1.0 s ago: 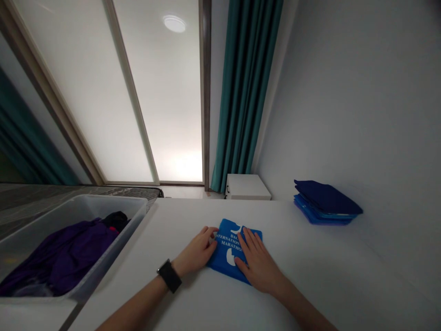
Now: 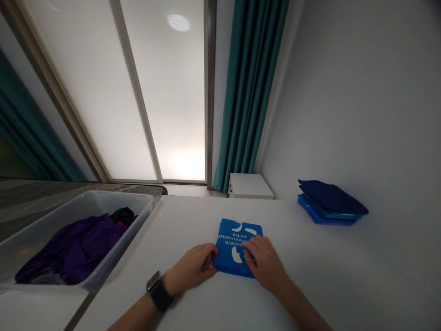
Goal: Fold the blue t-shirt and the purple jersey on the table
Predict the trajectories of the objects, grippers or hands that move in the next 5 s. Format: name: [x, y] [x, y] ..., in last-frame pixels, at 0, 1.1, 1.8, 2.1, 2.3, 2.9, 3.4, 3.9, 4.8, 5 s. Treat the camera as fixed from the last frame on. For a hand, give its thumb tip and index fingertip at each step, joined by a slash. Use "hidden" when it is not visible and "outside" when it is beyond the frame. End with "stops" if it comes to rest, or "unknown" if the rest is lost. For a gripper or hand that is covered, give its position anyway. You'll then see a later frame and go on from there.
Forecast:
left hand: [213, 272]/[217, 259] [215, 271]/[212, 264] [216, 266]/[215, 271] [213, 266]/[214, 271] [204, 233]/[210, 231] [222, 220]/[224, 222] [220, 224]/[222, 225] [220, 223]/[218, 226] [242, 248]/[242, 230] [246, 263]/[241, 232]
right hand: [247, 251]/[241, 249] [222, 264]/[221, 267] [268, 278]/[262, 273] [270, 264]/[264, 265] [261, 243]/[255, 234] [245, 238]/[244, 227] [247, 237]/[243, 229] [247, 238]/[243, 229] [243, 245]/[241, 230] [246, 245]/[247, 229]

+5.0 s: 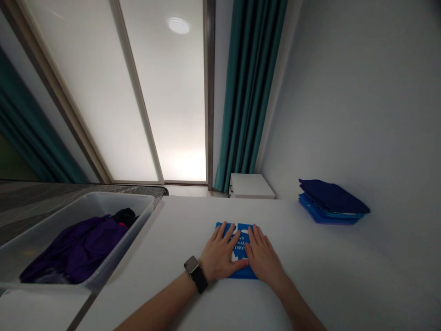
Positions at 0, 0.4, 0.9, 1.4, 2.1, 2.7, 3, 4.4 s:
left hand: [247, 263]/[242, 232] [249, 269]/[241, 231] [247, 270]/[240, 232] [229, 243]/[226, 224] [262, 264]/[256, 233] [269, 265]/[261, 230] [271, 269]/[262, 230] [214, 233]/[222, 223]
right hand: [247, 245]/[248, 229] [257, 237]/[256, 226] [242, 240]/[246, 226] [260, 230]/[258, 221] [271, 223]/[256, 215] [273, 222]/[257, 215] [271, 223]/[256, 215] [260, 233]/[259, 224]

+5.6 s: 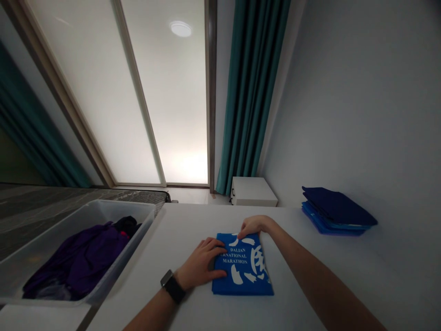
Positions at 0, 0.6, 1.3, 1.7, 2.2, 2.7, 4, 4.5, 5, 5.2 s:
blue t-shirt with white print: [241, 262] [240, 263] [242, 262] [243, 262] [253, 265] [303, 267] [349, 261] [351, 205] [337, 197] [336, 200]
left hand: [228, 277]/[229, 253] [226, 238]/[224, 223] [231, 244]/[232, 236] [233, 242]/[234, 238] [243, 240]/[246, 240] [288, 242]/[286, 239] [327, 236]/[321, 235] [335, 191]/[332, 190] [323, 184]/[320, 184] [323, 185]/[319, 186]
right hand: [237, 242]/[243, 240] [236, 246]/[235, 239] [239, 241]/[237, 236] [253, 244]/[255, 244] [267, 242]/[262, 242] [318, 243]/[309, 244] [375, 252]/[359, 242] [372, 200]/[366, 189] [351, 189]/[347, 181] [354, 192]/[350, 186]

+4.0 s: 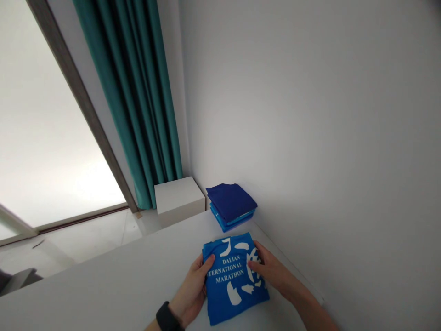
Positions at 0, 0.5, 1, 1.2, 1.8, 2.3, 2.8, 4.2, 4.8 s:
blue t-shirt with white print: [233, 275] [236, 206] [230, 196] [230, 199] [231, 196] stops
left hand: [216, 255]/[217, 249] [222, 197]/[222, 194] [218, 188]/[218, 187] [218, 189]/[218, 189] [219, 189]/[218, 188] [216, 186]/[216, 188] [215, 188]/[211, 189] [220, 193]/[210, 189] [222, 193]/[212, 187]
right hand: [246, 260]/[243, 244] [249, 197]/[245, 185] [239, 186]/[237, 178] [240, 189]/[239, 182] [251, 201]/[247, 196] [253, 205]/[251, 198] [259, 212]/[255, 208] [256, 206]/[258, 198] [251, 203]/[250, 195]

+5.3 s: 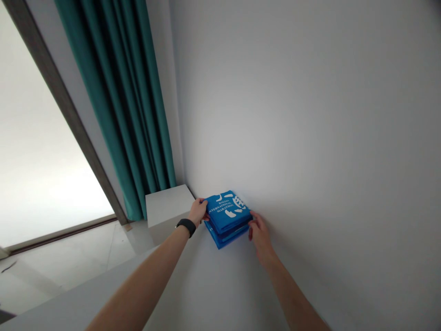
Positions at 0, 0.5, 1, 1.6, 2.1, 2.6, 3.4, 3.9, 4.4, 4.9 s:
left hand: [209, 199]/[208, 201] [221, 208]/[221, 198] [219, 212]/[219, 203] [212, 209]/[214, 198] [235, 218]/[225, 202] [229, 220]/[221, 201] [226, 247]/[226, 225] [222, 251]/[226, 229] [216, 264]/[221, 240] [192, 286]/[198, 259]
right hand: [251, 221]/[249, 212] [227, 202]/[221, 195] [222, 206]/[219, 197] [222, 202]/[218, 194] [226, 203]/[222, 197] [228, 206]/[226, 198] [244, 236]/[245, 217] [248, 234]/[245, 215] [249, 238]/[247, 220] [219, 273]/[214, 254]

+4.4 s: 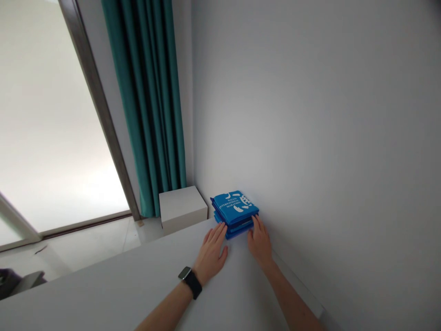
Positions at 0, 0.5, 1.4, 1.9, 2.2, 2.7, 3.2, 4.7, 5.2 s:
left hand: [225, 247]/[229, 227] [204, 264]/[209, 242] outside/[115, 307] outside outside outside outside unknown
right hand: [253, 229]/[252, 215] [226, 256]/[222, 241] [151, 303]/[144, 280] outside outside outside outside unknown

